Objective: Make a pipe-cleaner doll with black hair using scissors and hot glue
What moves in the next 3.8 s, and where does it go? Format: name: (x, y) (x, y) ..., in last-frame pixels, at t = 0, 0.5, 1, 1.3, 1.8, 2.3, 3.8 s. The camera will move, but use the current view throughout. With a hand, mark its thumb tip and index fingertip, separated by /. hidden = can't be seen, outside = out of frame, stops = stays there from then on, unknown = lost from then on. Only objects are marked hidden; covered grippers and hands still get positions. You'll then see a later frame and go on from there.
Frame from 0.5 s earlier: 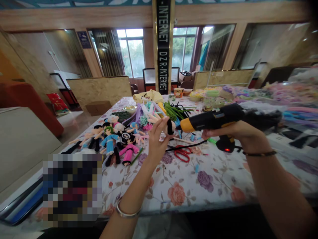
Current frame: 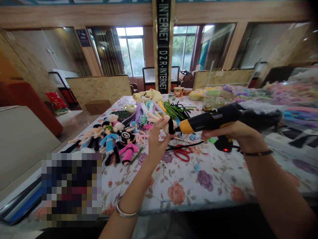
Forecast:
black and yellow hot glue gun: (215, 120) (214, 120) (205, 121) stops
pipe-cleaner doll with black hair: (166, 124) (165, 123) (161, 122) stops
left hand: (176, 135)/(168, 120) (175, 135)/(167, 120) (171, 132)/(165, 120) (172, 132)/(166, 120) (170, 131)/(161, 117) (169, 131)/(158, 117) (169, 132)/(157, 117)
right hand: (206, 136)/(205, 134) (203, 136)/(203, 134) (198, 133)/(200, 134) (198, 134)/(201, 135) (197, 133)/(201, 136) (196, 132)/(202, 135) (199, 134)/(203, 135)

